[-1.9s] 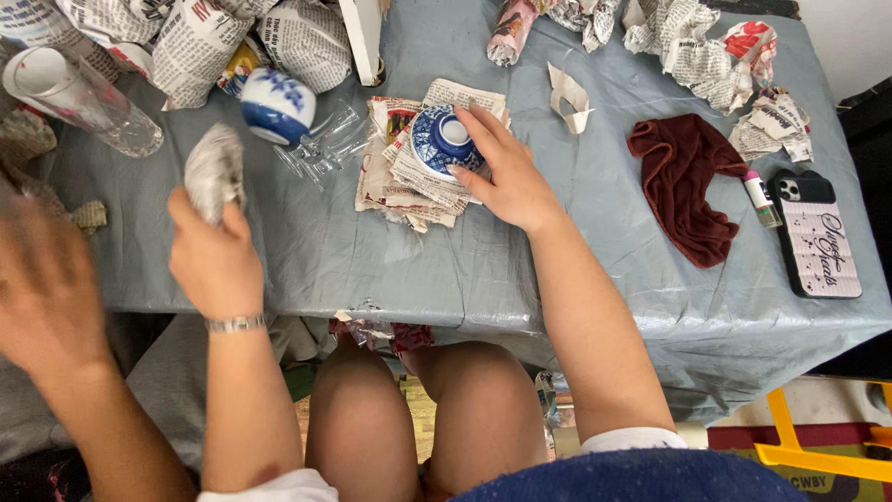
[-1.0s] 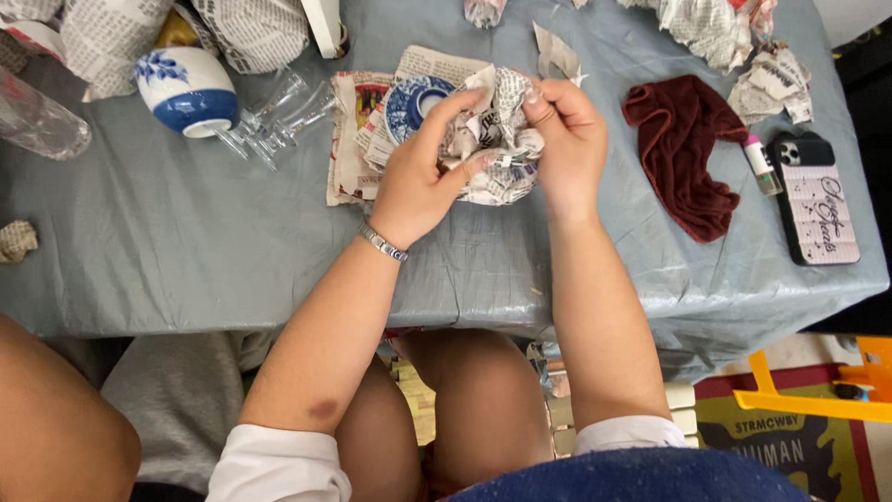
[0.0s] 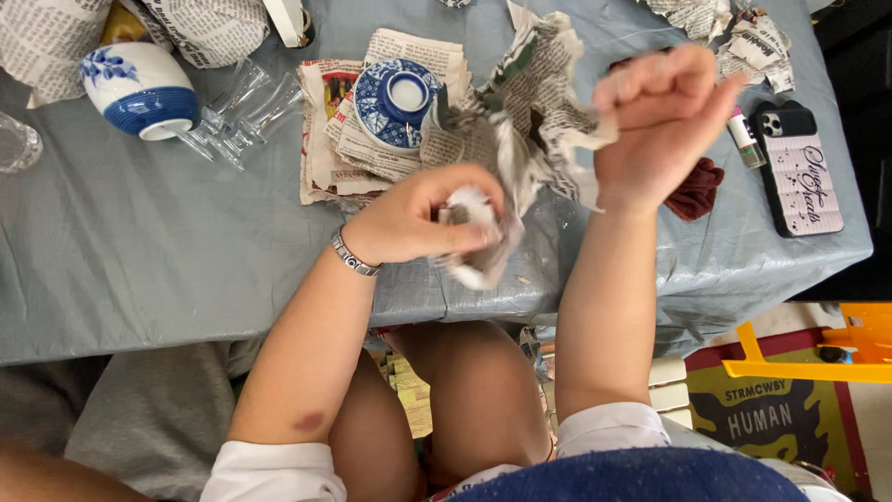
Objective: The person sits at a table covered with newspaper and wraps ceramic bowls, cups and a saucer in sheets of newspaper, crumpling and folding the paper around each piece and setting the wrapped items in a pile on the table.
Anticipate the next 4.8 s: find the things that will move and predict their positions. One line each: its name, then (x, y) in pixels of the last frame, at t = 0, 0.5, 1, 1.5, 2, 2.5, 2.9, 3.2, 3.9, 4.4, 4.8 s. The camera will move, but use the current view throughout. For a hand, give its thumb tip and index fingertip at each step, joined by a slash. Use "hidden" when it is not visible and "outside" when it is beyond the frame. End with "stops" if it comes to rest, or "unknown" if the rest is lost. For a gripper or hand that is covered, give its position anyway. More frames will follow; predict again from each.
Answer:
white ceramic saucer: hidden (508, 127) (517, 99) (558, 95) (446, 154) (254, 190) (240, 202) stops
newspaper sheet with dark green edge: (509, 146) (493, 166) (493, 169) (487, 224) (477, 248) (498, 184) (491, 198) (499, 213) (476, 269) (493, 239) (501, 216)
left hand: (483, 232)/(486, 201) (463, 188)/(459, 84) (465, 171)/(430, 193) (460, 174)/(444, 112) (426, 155)/(421, 129) (250, 203)/(231, 190) (384, 289)/(398, 262) (420, 299)/(469, 270) (397, 332)/(416, 329) (396, 297)/(392, 296) (393, 233)/(375, 248)
right hand: (711, 73)/(645, 65) (524, 141)/(538, 124) (547, 93)/(562, 82) (605, 82)/(600, 83) (510, 107)/(502, 89) (487, 152)/(499, 106) (481, 245)/(465, 206) (494, 282)/(478, 244) (537, 277)/(512, 268) (551, 335)/(577, 281) (599, 219)/(594, 223)

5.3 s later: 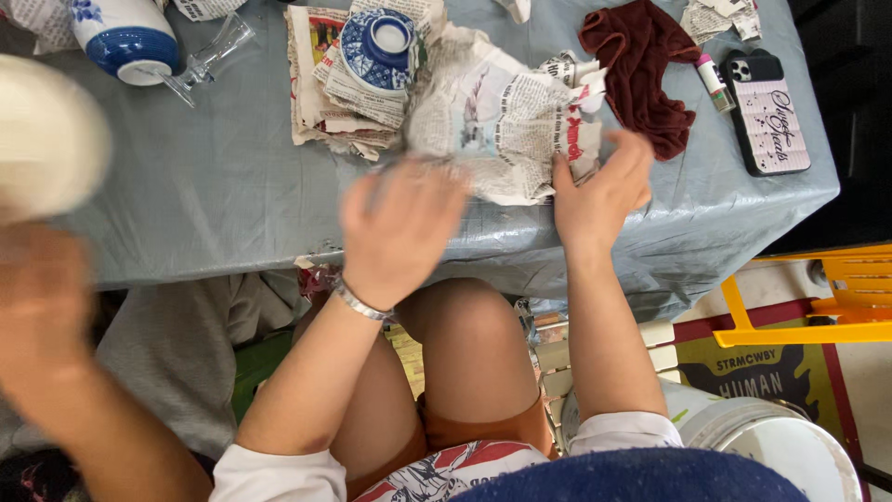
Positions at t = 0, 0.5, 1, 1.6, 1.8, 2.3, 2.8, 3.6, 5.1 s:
newspaper sheet with dark green edge: (502, 125) (500, 124) (501, 196) (513, 225) (513, 218) (485, 175) (472, 178) (464, 205) (434, 192)
left hand: (435, 192)/(443, 167) (458, 221)/(453, 180) (426, 332)/(476, 269) (422, 247)/(486, 239) (424, 253)/(454, 242) (422, 191)/(387, 178) (509, 209)/(480, 146) (434, 240)/(467, 208) (438, 249)/(431, 197)
right hand: (560, 161)/(606, 135) (452, 246)/(475, 185) (572, 245)/(562, 251) (559, 261)/(552, 236) (570, 246)/(569, 227) (556, 186)/(580, 172) (522, 230)/(508, 188) (494, 318)/(476, 274) (366, 57)/outside

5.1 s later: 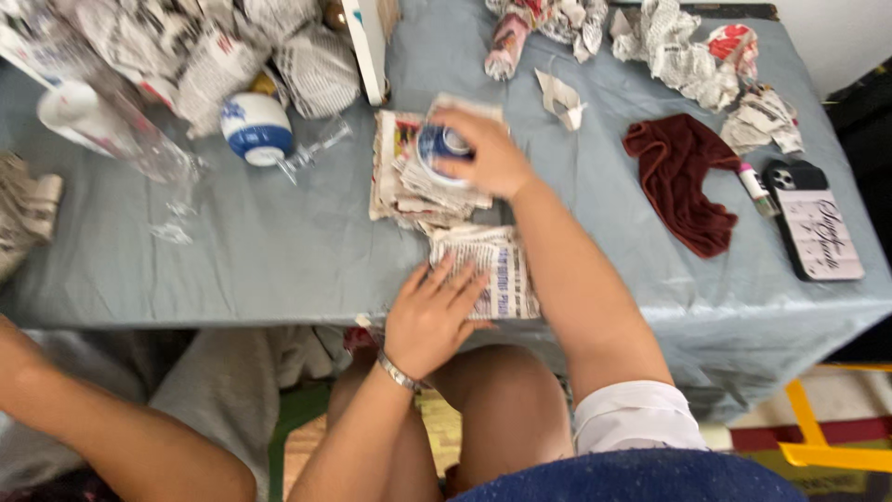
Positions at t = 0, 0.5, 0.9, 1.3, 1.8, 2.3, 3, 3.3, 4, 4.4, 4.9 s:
newspaper sheet with dark green edge: (488, 272) (476, 99) (470, 136) (462, 146) stops
blue patterned ceramic lid: (446, 148) (502, 109) (551, 75) (439, 148) (443, 150) (447, 149) (448, 148) (449, 135) stops
newspaper sheet with landscape photo: hidden hidden hidden hidden hidden outside outside (244, 22) (329, 126) (475, 116) (489, 129)
left hand: (485, 323)/(483, 275) (377, 185)/(378, 173) (422, 158)/(405, 138) (388, 148)/(376, 123) (277, 19)/outside (306, 25)/outside (297, 36)/outside (260, 61)/(208, 35) (281, 129)/(280, 106) (440, 101)/(444, 80) (465, 132)/(457, 98)
right hand: (439, 154)/(436, 109) (474, 136)/(467, 117) (564, 87)/(564, 64) (436, 157)/(448, 129) (445, 157)/(448, 127) (442, 163)/(443, 132) (440, 165)/(442, 132) (450, 154)/(456, 101) (451, 160)/(454, 106) (496, 128)/(497, 87) (494, 129)/(517, 83)

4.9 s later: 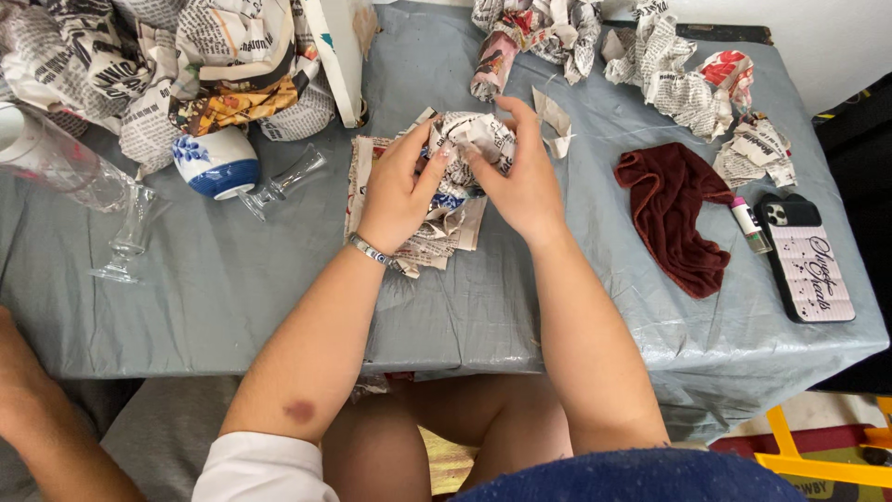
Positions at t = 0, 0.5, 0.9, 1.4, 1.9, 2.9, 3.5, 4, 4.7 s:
newspaper sheet with landscape photo: (471, 151) (509, 210) (520, 205) (510, 207) (513, 210) (515, 191) (524, 183) (516, 190) (502, 187)
left hand: (446, 153)/(437, 116) (498, 226)/(498, 203) (508, 205)/(495, 204) (502, 202)/(494, 199) (498, 191)/(496, 186) (507, 200)/(506, 157) (515, 201)/(485, 119) (517, 224)/(505, 140) (485, 170)/(478, 166)
right hand: (477, 151)/(502, 104) (521, 195)/(528, 161) (521, 205)/(520, 178) (511, 195)/(510, 181) (507, 223)/(515, 189) (527, 176)/(536, 171) (551, 155)/(561, 157) (529, 174)/(540, 175) (493, 228)/(504, 150)

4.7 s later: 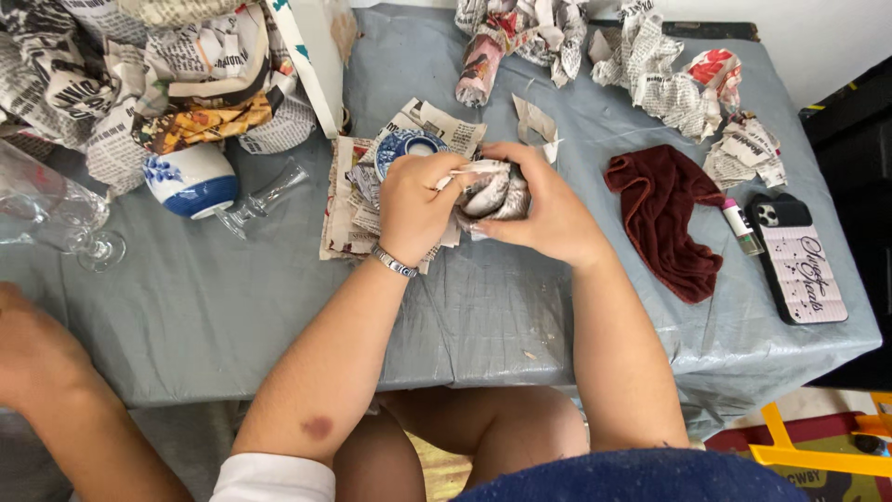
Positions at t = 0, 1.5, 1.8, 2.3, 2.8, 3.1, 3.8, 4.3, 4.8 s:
newspaper sheet with landscape photo: (491, 191) (510, 153) (548, 134) (563, 133) (562, 169) (559, 132) (456, 132) (565, 117) (531, 120)
tan bowl with white inside: hidden hidden hidden (499, 169) (505, 176) (525, 166) (599, 124) (522, 174) (445, 220)
left hand: (472, 174)/(466, 171) (474, 178)/(470, 168) (439, 151)/(440, 152) (472, 181)/(439, 195) (467, 181)/(464, 174) (473, 182)/(448, 196) (415, 132)/(352, 76) (508, 240)/(504, 133) (457, 258)/(429, 185)
right hand: (482, 233)/(492, 153) (571, 139)/(558, 131) (641, 133)/(619, 123) (568, 203)/(566, 196) (520, 189)/(531, 174) (555, 163)/(557, 141) (622, 151)/(630, 115) (545, 168)/(544, 133) (497, 213)/(494, 155)

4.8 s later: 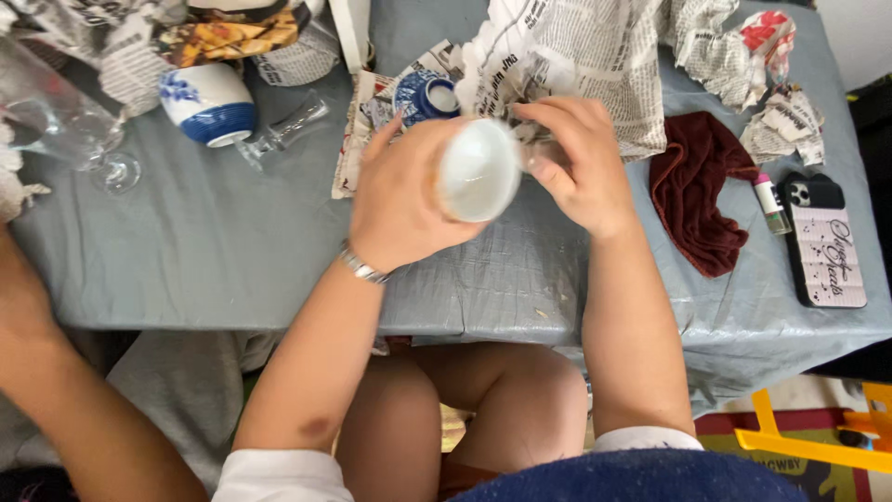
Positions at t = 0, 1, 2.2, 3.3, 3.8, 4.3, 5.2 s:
newspaper sheet with landscape photo: (571, 70) (583, 155) (525, 209) (516, 230) (516, 256) (509, 257) (522, 243)
tan bowl with white inside: (471, 170) (278, 202) stops
left hand: (478, 213)/(457, 131) (465, 328)/(491, 320) (443, 287)/(437, 279) (449, 290)/(451, 283) (420, 273)/(413, 250) (416, 236)/(409, 235) (431, 239)/(384, 184)
right hand: (523, 170)/(526, 107) (516, 289)/(491, 264) (620, 301)/(641, 270) (602, 307)/(609, 278) (621, 265)/(610, 258) (602, 272)/(604, 253) (618, 268)/(651, 242)

